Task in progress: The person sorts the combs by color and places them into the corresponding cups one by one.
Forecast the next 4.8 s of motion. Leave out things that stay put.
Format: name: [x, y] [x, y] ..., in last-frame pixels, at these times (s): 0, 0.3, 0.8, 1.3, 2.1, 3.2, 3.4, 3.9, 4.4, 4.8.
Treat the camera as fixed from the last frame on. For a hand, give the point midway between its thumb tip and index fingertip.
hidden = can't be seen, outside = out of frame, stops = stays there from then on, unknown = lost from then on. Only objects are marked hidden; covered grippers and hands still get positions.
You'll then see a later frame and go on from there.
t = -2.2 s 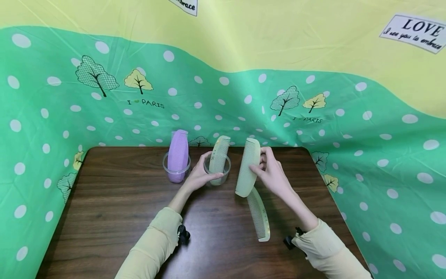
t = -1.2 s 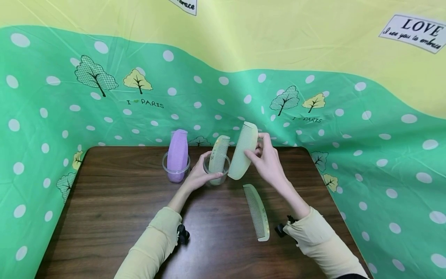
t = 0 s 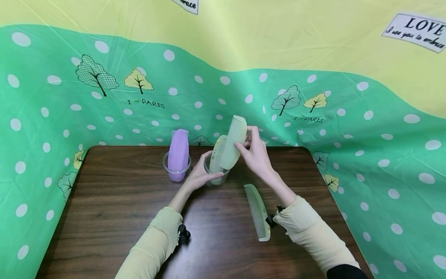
light green comb: [233, 143] [228, 145] [225, 148] [223, 152] [222, 157] stops
right hand: [246, 136] [241, 138] [237, 141] [236, 144] [236, 149] [236, 154] [238, 153] [246, 157] [253, 163] [256, 174]

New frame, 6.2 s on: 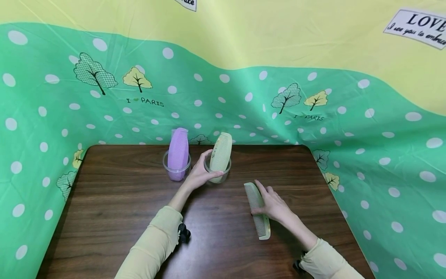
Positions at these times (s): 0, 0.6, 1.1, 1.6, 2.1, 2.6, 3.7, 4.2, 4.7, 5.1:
light green comb: [258, 211] [258, 211] [258, 211] [259, 211] [258, 208] [256, 196] [253, 179] [250, 172] [247, 162] [245, 150]
right hand: [261, 198] [261, 201] [264, 202] [264, 201] [263, 199] [264, 187] [264, 173] [261, 166] [258, 157] [257, 145]

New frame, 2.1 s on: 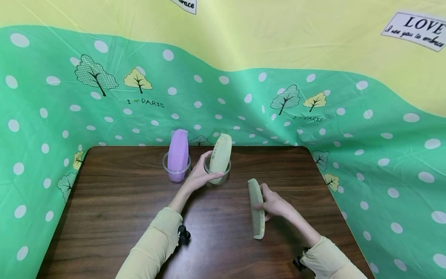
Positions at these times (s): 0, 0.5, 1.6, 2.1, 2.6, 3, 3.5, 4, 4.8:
light green comb: [257, 208] [256, 196] [252, 180] [250, 173] [246, 163] [245, 151] [241, 144] [234, 144] [229, 147]
right hand: [263, 200] [263, 187] [264, 174] [261, 167] [257, 158] [256, 146] [252, 140] [246, 139] [241, 141]

